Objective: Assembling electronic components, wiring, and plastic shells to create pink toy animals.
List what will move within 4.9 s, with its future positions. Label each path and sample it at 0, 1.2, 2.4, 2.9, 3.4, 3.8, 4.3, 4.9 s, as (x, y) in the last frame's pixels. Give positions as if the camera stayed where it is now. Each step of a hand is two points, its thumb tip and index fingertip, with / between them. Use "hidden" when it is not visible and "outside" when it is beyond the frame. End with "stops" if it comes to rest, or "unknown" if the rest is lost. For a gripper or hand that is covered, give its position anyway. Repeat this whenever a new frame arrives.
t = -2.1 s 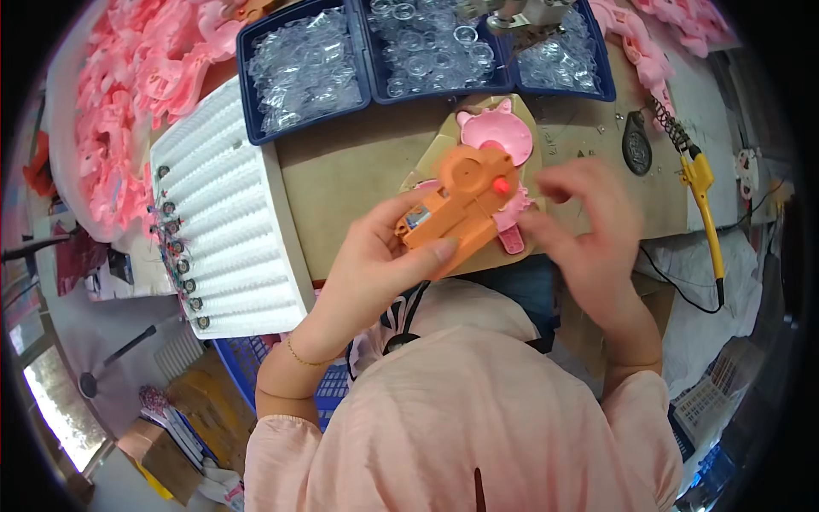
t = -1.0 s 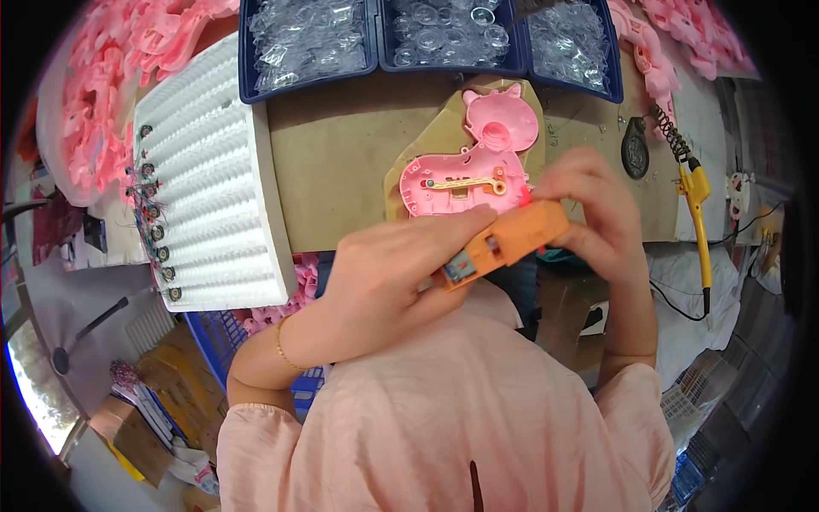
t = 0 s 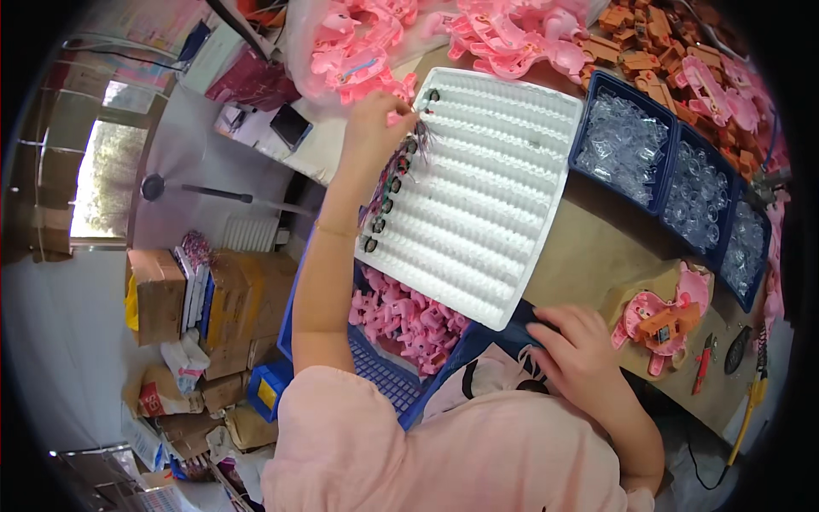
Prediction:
wire harness with small speaker and circuit board: (417, 129) (599, 285) (642, 332) (643, 361) (632, 367) (631, 360) (644, 343) (639, 347)
left hand: (414, 114)/(404, 109) (575, 268)/(582, 256) (629, 332)/(632, 324) (626, 363)/(628, 355) (621, 373)/(626, 343) (622, 356)/(632, 340) (637, 348)/(651, 320) (636, 346)/(641, 335)
right hand: (537, 352)/(537, 328) (591, 389)/(590, 379) (705, 323)/(708, 307) (663, 364)/(667, 351) (657, 317)/(654, 318) (700, 311)/(701, 301) (657, 365)/(664, 350) (657, 362)/(664, 350)

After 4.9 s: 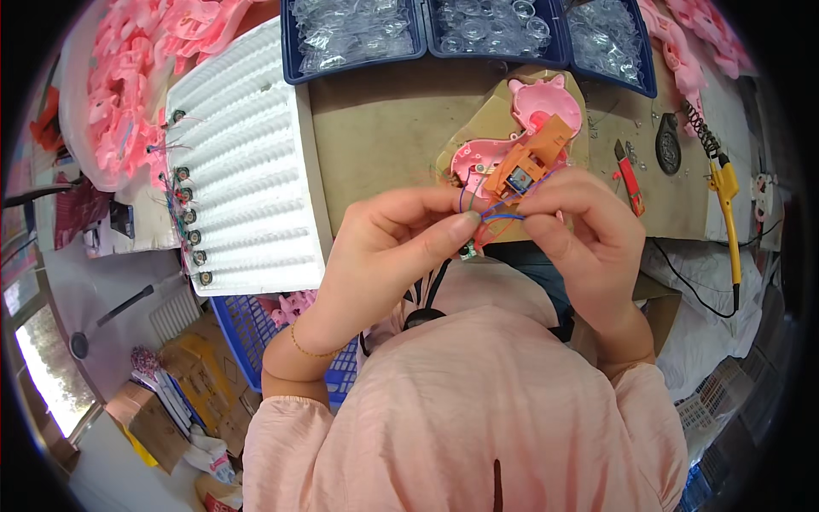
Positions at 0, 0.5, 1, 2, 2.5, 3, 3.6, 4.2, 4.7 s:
wire harness with small speaker and circuit board: (484, 220) (484, 221) (474, 215) (482, 192) (471, 192) (472, 197) (473, 176) (423, 139) (437, 163)
left hand: (468, 225)/(478, 203) (474, 237)/(483, 222) (453, 216)/(469, 204) (463, 220)/(471, 185) (454, 204)/(433, 154) (456, 206)/(450, 178) (468, 196)/(430, 147) (417, 168)/(404, 153) (447, 196)/(446, 182)
right hand: (521, 226)/(520, 206) (506, 233)/(509, 224) (537, 216)/(541, 195) (499, 219)/(496, 194) (482, 206)/(485, 191) (478, 198)/(479, 186) (496, 201)/(498, 178) (469, 123)/(450, 91) (706, 219)/(723, 210)

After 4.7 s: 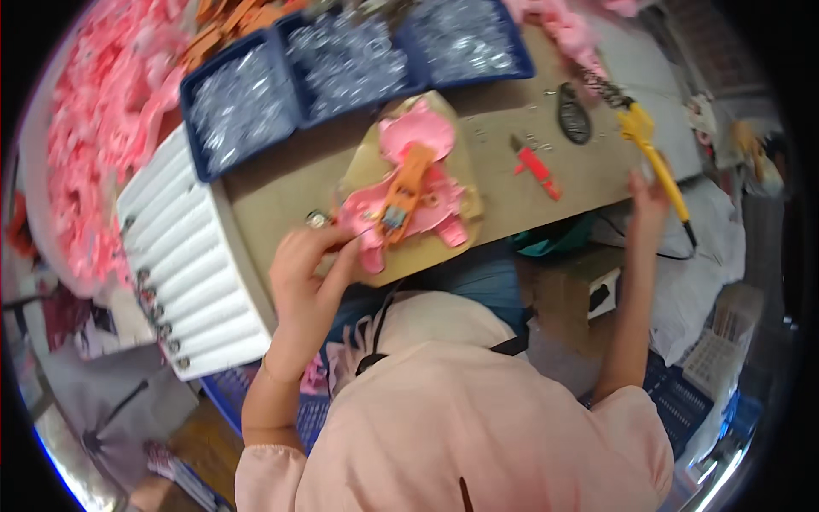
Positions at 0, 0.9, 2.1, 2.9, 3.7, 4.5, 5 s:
wire harness with small speaker and circuit board: (333, 223) (343, 218) (347, 213) (346, 211) (347, 210) (338, 212) (335, 204)
yellow soldering iron: (636, 125) (590, 217) (501, 298) (495, 305) (486, 301) (535, 266) (508, 262)
left hand: (351, 248)/(344, 237) (396, 245)/(390, 241) (400, 233)/(391, 236) (401, 234)/(393, 236) (401, 234)/(393, 236) (385, 244)/(378, 234) (392, 235)/(385, 229)
right hand: (636, 169)/(653, 151) (627, 248)/(641, 194) (520, 333)/(507, 278) (520, 335)/(499, 287) (506, 333)/(499, 286) (570, 325)/(565, 255) (534, 327)/(559, 259)

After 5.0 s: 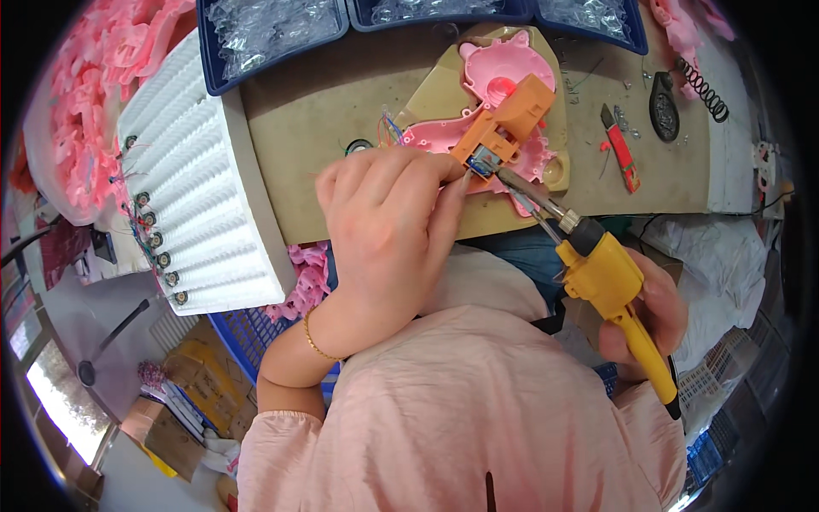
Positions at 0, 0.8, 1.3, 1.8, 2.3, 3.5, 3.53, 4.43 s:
wire harness with small speaker and circuit board: (388, 134) (388, 132) (388, 130) (390, 128) (386, 129) (398, 153) (398, 152) (394, 133)
yellow soldering iron: (600, 273) (588, 276) (618, 277) (589, 277) (610, 269) (667, 244) (668, 244) (591, 286)
right hand: (586, 338)/(648, 284) (575, 331)/(630, 288) (598, 345)/(667, 303) (577, 330)/(629, 297) (597, 350)/(653, 289) (656, 296)/(696, 261) (657, 297)/(697, 263) (575, 344)/(619, 310)

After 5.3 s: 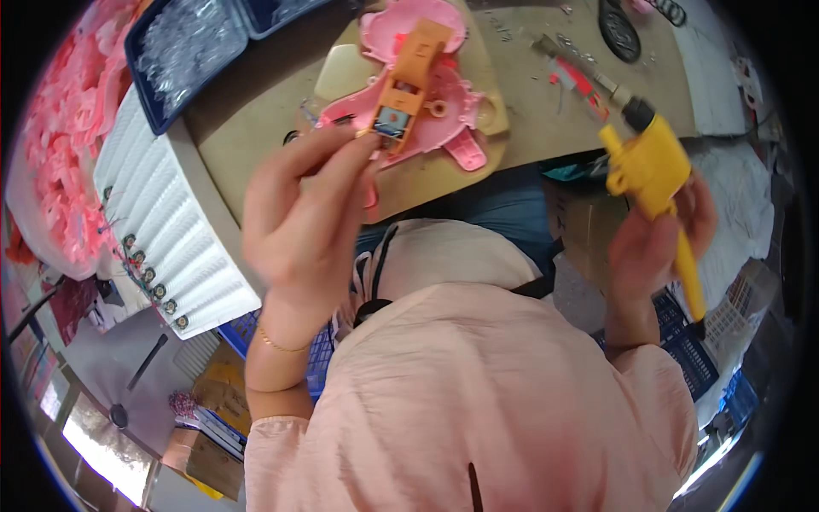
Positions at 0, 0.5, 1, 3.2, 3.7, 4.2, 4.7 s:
orange plastic gearbox module: (408, 86) (388, 94) stops
wire harness with small speaker and circuit board: (314, 123) (297, 132) (283, 140) hidden (323, 147) (318, 162) (318, 162)
yellow soldering iron: (650, 164) (686, 149) (627, 161) (742, 151) (701, 63) stops
left hand: (365, 166)/(368, 140) (377, 49)/(373, 41) (412, 124)/(405, 118) (392, 149)/(381, 149) (311, 141)/(302, 115) (247, 180)/(241, 162) (258, 156)/(257, 142)
right hand: (663, 224)/(689, 171) (700, 181)/(703, 150) (646, 225)/(662, 160) (738, 187)/(749, 166) (621, 171)/(612, 165) (554, 176)/(557, 150) (520, 220)/(512, 194)

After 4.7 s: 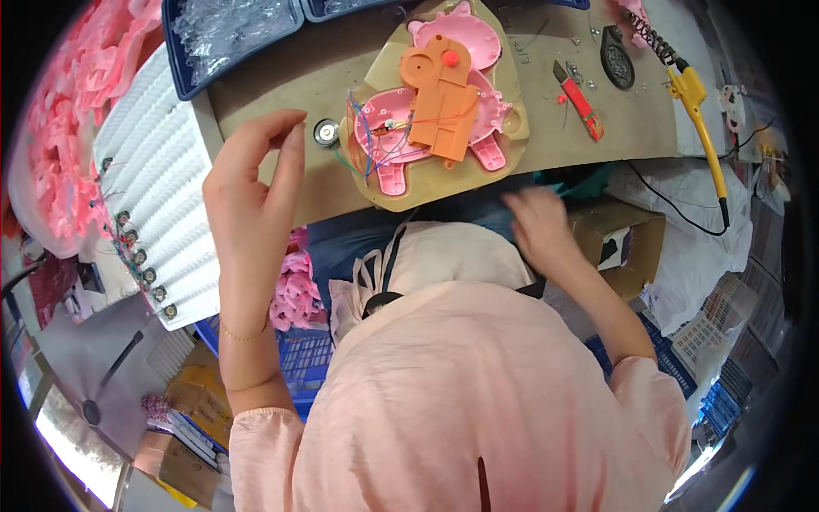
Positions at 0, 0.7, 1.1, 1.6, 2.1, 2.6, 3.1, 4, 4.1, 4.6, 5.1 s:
orange plastic gearbox module: (439, 100) (439, 100) (439, 100) (439, 100) (439, 100) (439, 100) (456, 91) (432, 162) (430, 168) (430, 168) hidden
wire harness with small speaker and circuit board: (362, 141) (362, 141) (362, 141) (362, 141) (362, 141) (362, 141) (408, 114) (358, 91) (368, 84) (372, 102) hidden
left hand: (296, 134)/(294, 121) (444, 305)/(472, 294) (446, 325)/(472, 309) (444, 322)/(467, 305) (438, 323)/(465, 303) (349, 217)/(373, 188) (411, 97)/(414, 85) (366, 159)/(352, 131) (370, 163)/(353, 137) (359, 152)/(346, 144) (409, 212)/(406, 180)
right hand: (516, 227)/(510, 203) (538, 230)/(531, 211) (510, 268)/(507, 243) (526, 219)/(535, 210) (529, 207)/(531, 223) (559, 72)/(547, 57) (489, 109)/(502, 91) (398, 143)/(361, 118) (408, 152)/(380, 132) (407, 143)/(403, 129) (421, 138)/(413, 132)

